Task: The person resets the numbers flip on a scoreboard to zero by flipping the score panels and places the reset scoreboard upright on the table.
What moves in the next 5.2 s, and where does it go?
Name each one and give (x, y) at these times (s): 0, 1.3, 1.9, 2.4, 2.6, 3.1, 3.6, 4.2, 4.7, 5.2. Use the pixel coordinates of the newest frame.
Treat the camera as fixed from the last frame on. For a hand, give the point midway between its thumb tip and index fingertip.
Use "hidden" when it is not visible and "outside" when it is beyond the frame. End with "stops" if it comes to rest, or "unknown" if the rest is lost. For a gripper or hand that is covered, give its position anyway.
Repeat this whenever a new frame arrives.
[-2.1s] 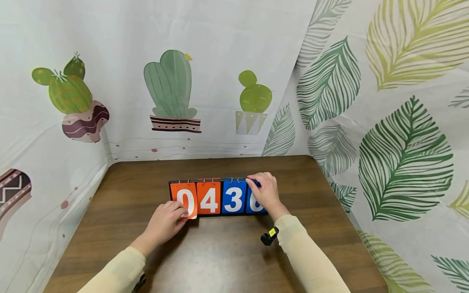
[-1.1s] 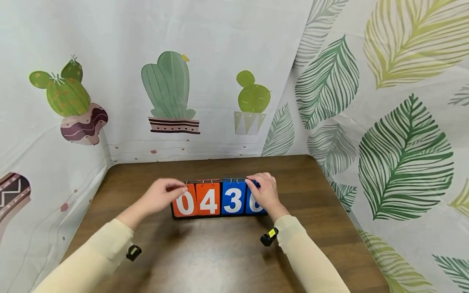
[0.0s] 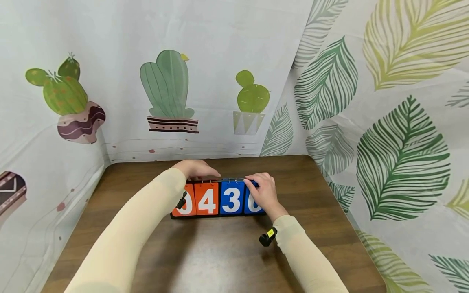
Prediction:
orange flip card 3 (4 on back): hidden (210, 171) (209, 164) (208, 161) (207, 163) (209, 172) (209, 187) (207, 201) stops
left hand: (211, 175) (203, 166) (198, 153) (202, 149) (203, 153) (197, 172) (205, 195) (207, 214) stops

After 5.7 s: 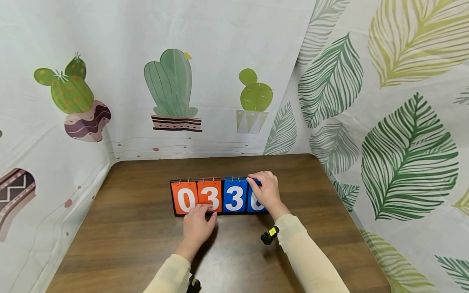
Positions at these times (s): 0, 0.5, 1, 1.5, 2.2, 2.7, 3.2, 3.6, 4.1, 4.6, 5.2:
orange flip card 2 (3 on back): hidden hidden hidden hidden (214, 176) (211, 164) (210, 160) (209, 161) (208, 169) (210, 186) (211, 201)
left hand: (210, 208) (202, 174) (208, 170) (215, 175) (213, 166) (203, 152) (203, 151) (197, 160) (194, 174) (202, 193) (205, 212)

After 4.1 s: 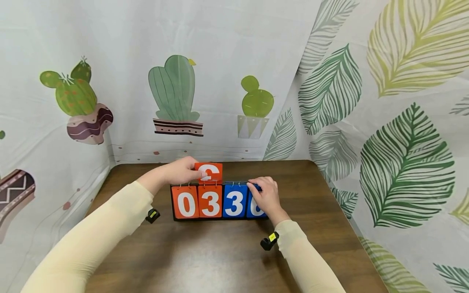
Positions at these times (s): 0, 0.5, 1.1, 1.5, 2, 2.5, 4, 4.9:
orange flip card 2 (3 on back): (210, 173) (211, 190) (211, 205) stops
left hand: (195, 178) (203, 196) (205, 216) (206, 220) (204, 219) (208, 186) (214, 179) (214, 177)

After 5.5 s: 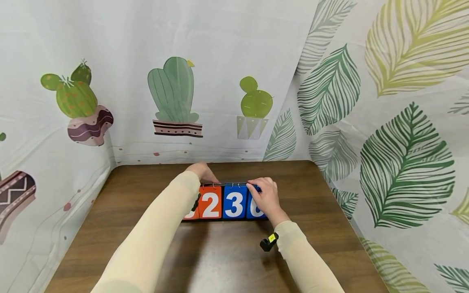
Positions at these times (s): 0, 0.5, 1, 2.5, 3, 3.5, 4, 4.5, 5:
orange flip card 1 (2 on back): hidden hidden hidden (208, 178) (212, 176) (211, 174) (211, 175) (212, 169) (211, 166)

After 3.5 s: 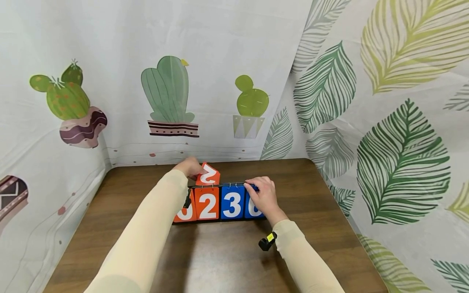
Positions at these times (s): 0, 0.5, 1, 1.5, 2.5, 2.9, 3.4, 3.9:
orange flip card 1 (2 on back): (208, 174) (207, 175) (208, 169) (208, 166) (208, 188) (210, 209) (208, 204) (208, 204)
left hand: (200, 172) (198, 173) (204, 159) (207, 154) (210, 191) (209, 204) (206, 209) (196, 176)

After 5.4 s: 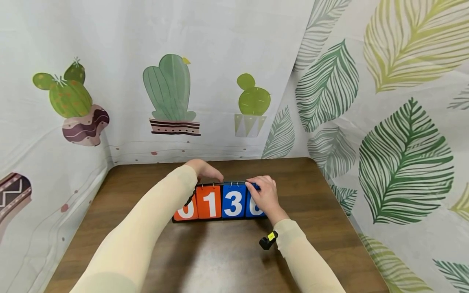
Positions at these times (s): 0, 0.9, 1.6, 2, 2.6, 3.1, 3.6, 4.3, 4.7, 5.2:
orange flip card 0 (1 on back): hidden hidden hidden (205, 180) (203, 174) (204, 166) (207, 173) (210, 195) (210, 201) (209, 207)
left hand: (213, 177) (212, 176) (215, 180) (210, 171) (204, 163) (204, 148) (208, 162) (206, 200) (205, 209) (203, 218)

